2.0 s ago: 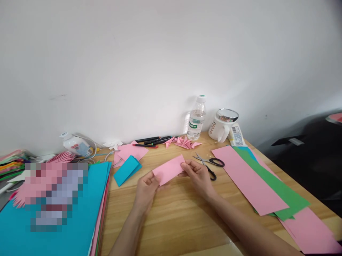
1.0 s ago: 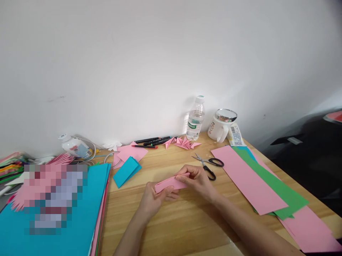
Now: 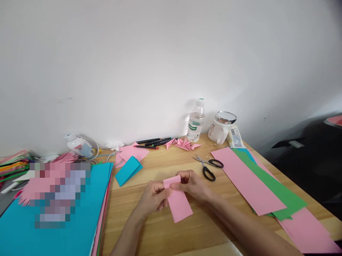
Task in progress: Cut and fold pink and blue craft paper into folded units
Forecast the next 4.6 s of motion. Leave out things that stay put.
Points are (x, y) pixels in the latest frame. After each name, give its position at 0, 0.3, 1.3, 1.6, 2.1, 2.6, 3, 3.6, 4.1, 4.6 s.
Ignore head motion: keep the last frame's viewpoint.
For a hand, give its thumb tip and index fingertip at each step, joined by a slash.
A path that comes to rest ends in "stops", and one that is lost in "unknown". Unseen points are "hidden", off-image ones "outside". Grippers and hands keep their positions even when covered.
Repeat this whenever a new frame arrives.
folded pink paper strip: (177, 199) (181, 204) (182, 210) (181, 208) (172, 197) (171, 200) (172, 199) (172, 197) (172, 199) (172, 194)
left hand: (174, 190)/(168, 204) (178, 193)/(170, 207) (181, 198)/(173, 212) (179, 196)/(172, 208) (170, 190)/(167, 202) (161, 196)/(169, 188) (166, 198)/(170, 184) (166, 200)/(170, 185) (161, 200)/(168, 185) (171, 200)/(169, 184)
right hand: (173, 189)/(178, 189) (171, 192)/(175, 190) (172, 188)/(174, 189) (172, 184)/(175, 186) (170, 187)/(166, 191) (172, 195)/(167, 191) (175, 196)/(167, 187) (174, 197)/(166, 183) (174, 196)/(171, 180) (174, 213)/(169, 175)

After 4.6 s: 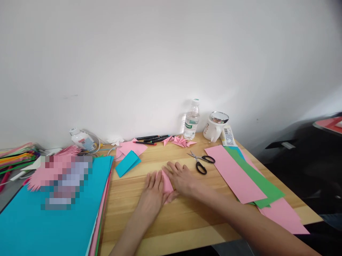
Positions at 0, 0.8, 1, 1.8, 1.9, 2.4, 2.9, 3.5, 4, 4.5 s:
folded pink paper strip: (167, 185) (167, 187) (166, 188) (164, 176) (165, 176) (171, 164) (169, 165) (167, 161) (159, 161) (159, 161)
left hand: (166, 190)/(164, 176) (167, 192)/(167, 175) (171, 199)/(167, 174) (159, 171)/(161, 176) (159, 163)/(161, 169) (167, 161)/(163, 155) (164, 160)/(163, 165) (166, 164)/(163, 162) (159, 157)/(154, 156) (161, 158)/(156, 157)
right hand: (168, 201)/(164, 169) (166, 207)/(166, 178) (172, 226)/(169, 192) (168, 177)/(164, 163) (169, 172)/(166, 163) (174, 156)/(177, 165) (174, 156)/(172, 164) (170, 162)/(171, 165) (174, 163)/(174, 159) (178, 156)/(176, 158)

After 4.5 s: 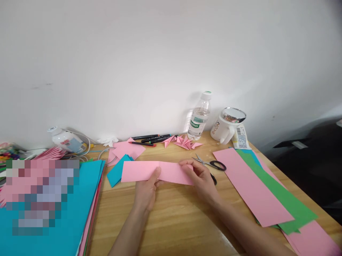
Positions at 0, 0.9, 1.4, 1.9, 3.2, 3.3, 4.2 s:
folded pink paper strip: (160, 171) (159, 170) (161, 172) (163, 173) (169, 179) (171, 179) (172, 178)
left hand: (162, 168)/(155, 165) (158, 168)/(151, 165) (164, 170)/(161, 168) (166, 171)/(163, 169) (179, 184)/(176, 178) stops
right hand: (183, 166)/(180, 167) (178, 177)/(169, 168) (175, 183)/(165, 176) (177, 183)/(164, 178) (177, 172)/(177, 174) (179, 170)/(178, 172) (178, 171)/(180, 170)

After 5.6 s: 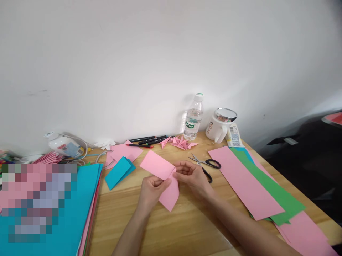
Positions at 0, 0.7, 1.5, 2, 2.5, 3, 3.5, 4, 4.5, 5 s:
folded pink paper strip: (168, 176) (168, 177) (169, 176) (168, 176) (167, 176) (164, 173) (164, 171) (162, 170) (169, 175) (171, 179)
left hand: (174, 181)/(173, 177) (174, 183)/(173, 176) (174, 182)/(175, 180) (173, 181)/(173, 180) (173, 180)/(172, 178) (168, 177)/(167, 176) (167, 175)/(166, 174) (165, 175)/(164, 175) (173, 181)/(172, 180) (175, 185)/(175, 182)
right hand: (174, 175)/(174, 167) (175, 170)/(174, 172) (175, 169)/(175, 172) (173, 171)/(173, 173) (172, 173)/(176, 178) (170, 174)/(172, 178) (170, 173)/(171, 178) (170, 177)/(172, 180) (173, 171)/(176, 177) (174, 170)/(178, 176)

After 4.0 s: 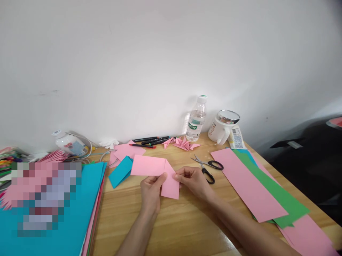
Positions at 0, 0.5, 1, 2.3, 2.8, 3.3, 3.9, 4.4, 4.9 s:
folded pink paper strip: (165, 169) (172, 175) (174, 178) (171, 171) (167, 177) (169, 178) (167, 175) (166, 175) (170, 180)
left hand: (168, 174)/(167, 175) (176, 180)/(175, 180) (179, 184)/(178, 181) (169, 172)/(172, 181) (167, 172)/(167, 176) (170, 174)/(170, 179) (167, 171)/(168, 174) (165, 171)/(166, 172) (169, 174)/(170, 183)
right hand: (173, 176)/(175, 179) (176, 170)/(179, 177) (177, 169)/(181, 176) (172, 176)/(172, 172) (186, 161)/(177, 170) (177, 175)/(181, 176) (177, 176)/(175, 180) (173, 178)/(166, 178) (173, 180)/(172, 185)

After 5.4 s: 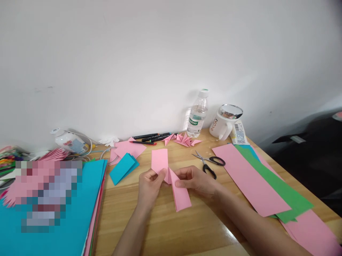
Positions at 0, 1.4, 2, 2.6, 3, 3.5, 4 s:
folded pink paper strip: (169, 176) (172, 178) (175, 182) (177, 183) (180, 175) (179, 175) (178, 178)
left hand: (169, 170)/(170, 173) (175, 175)/(173, 177) (180, 181)/(177, 179) (181, 180)/(176, 176) (181, 178)/(180, 181) (183, 181)/(180, 182) unknown
right hand: (177, 186)/(169, 182) (172, 185)/(180, 188) (176, 175)/(176, 178) (175, 174)/(178, 179) (180, 162)/(184, 171) (179, 164)/(184, 171) (177, 168)/(182, 174)

